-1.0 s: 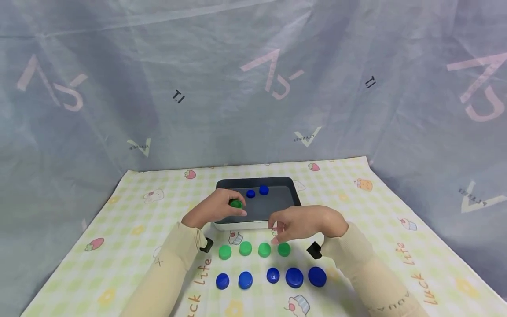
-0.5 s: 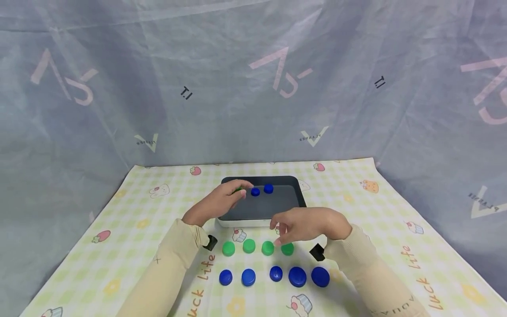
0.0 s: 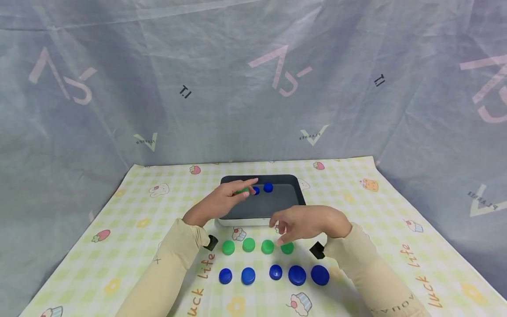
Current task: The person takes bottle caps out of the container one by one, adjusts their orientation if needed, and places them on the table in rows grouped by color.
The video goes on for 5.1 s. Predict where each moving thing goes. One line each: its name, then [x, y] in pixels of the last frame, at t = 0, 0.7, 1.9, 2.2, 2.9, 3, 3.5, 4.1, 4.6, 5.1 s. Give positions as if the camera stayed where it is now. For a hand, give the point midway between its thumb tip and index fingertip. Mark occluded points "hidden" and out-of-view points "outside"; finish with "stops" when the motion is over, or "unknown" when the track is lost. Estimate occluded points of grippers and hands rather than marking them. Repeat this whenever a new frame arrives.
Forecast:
green bottle cap: [244, 190] [259, 206] [298, 234] [303, 240] [303, 246] stops
left hand: [254, 186] [268, 209] [256, 204] [255, 204] [254, 207] [253, 207] [251, 203] [248, 201] [246, 197] [257, 189]
right hand: [274, 238] [261, 209] [304, 235] [306, 241] [306, 246] [306, 246] [306, 245] [297, 231] [287, 213] [292, 221]

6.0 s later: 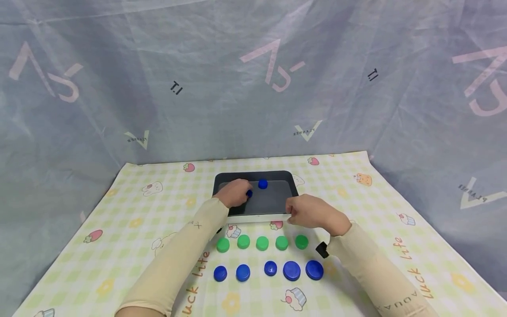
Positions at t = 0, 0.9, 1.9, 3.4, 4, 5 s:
small blue bottle cap: [249, 194] [234, 159] hidden [262, 210] [283, 203] [329, 257]
left hand: [248, 195] [240, 162] [242, 176] [261, 222] [265, 215] [256, 213]
right hand: [289, 219] [282, 220] [273, 229] [263, 213] [281, 205] [334, 263]

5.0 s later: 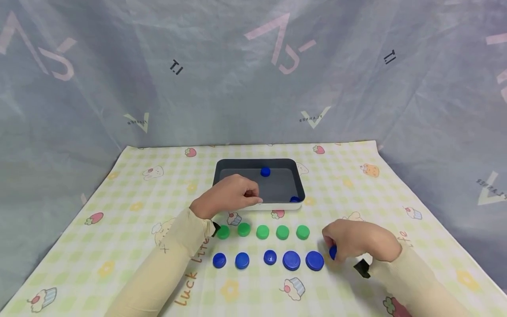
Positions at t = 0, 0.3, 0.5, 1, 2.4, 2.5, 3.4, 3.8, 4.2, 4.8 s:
small blue bottle cap: [334, 252] [333, 258] [332, 259] [336, 262] stops
blue bottle cap: [265, 172] [265, 172] [265, 172] [265, 172] [270, 173] [270, 173] hidden hidden [270, 186] [260, 164]
left hand: [258, 204] [257, 204] [256, 205] [255, 205] [272, 181] [272, 182] [267, 193] [265, 190] [271, 187] [265, 169]
right hand: [337, 258] [336, 262] [335, 262] [331, 257] [295, 237] [295, 237] [292, 238] stops

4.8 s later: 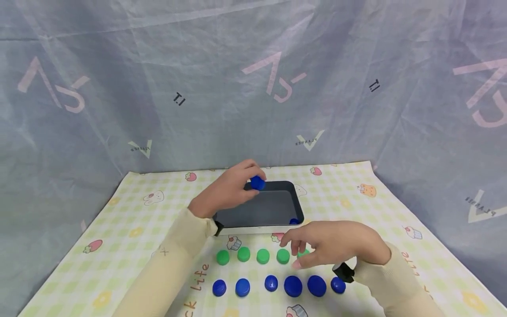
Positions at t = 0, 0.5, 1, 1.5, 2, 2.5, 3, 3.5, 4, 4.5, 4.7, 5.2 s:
blue bottle cap: [257, 183] [248, 198] [259, 208] [262, 205] [262, 206] [265, 205] [274, 206] [294, 211] [349, 257] [355, 275] [353, 274] [358, 282]
left hand: [262, 188] [252, 202] [263, 213] [265, 209] [266, 210] [259, 209] [259, 212] [252, 208] [257, 210] [258, 212] [258, 214] [259, 217]
right hand: [288, 258] [268, 223] [266, 204] [265, 202] [265, 205] [264, 201] [274, 206] [295, 214] [345, 262] [353, 281] [353, 281] [357, 287]

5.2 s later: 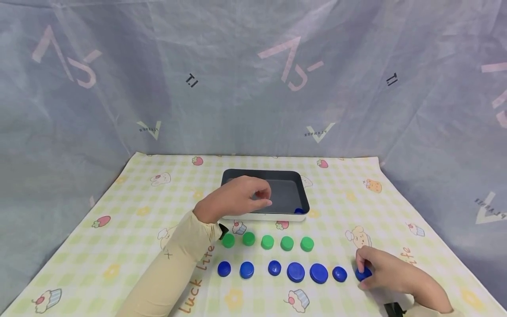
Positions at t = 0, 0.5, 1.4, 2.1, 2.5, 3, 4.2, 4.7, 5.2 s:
dark blue bottle cap: [299, 211] [299, 211] [299, 211] [303, 211] [302, 211] [293, 203] [259, 194] [267, 194] [275, 197]
left hand: [270, 205] [277, 200] [296, 207] [296, 211] [296, 210] [287, 200] [262, 193] [266, 192] [275, 192]
right hand: [361, 279] [366, 270] [326, 223] [318, 226] [317, 225] [317, 225] [282, 215] [278, 202] [275, 198]

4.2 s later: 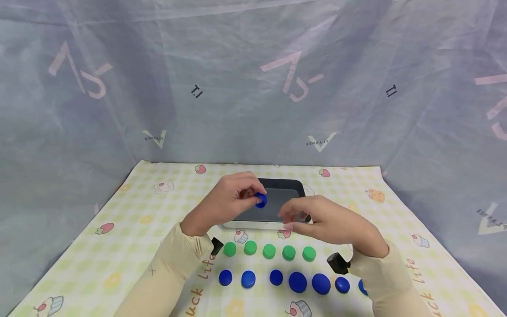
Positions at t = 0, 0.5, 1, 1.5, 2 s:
dark blue bottle cap: [261, 201] [268, 201] [275, 204] [280, 199] [322, 212]
left hand: [264, 200] [268, 200] [277, 200] [273, 202] [273, 206]
right hand: [283, 222] [279, 210] [276, 206] [276, 202] [319, 218]

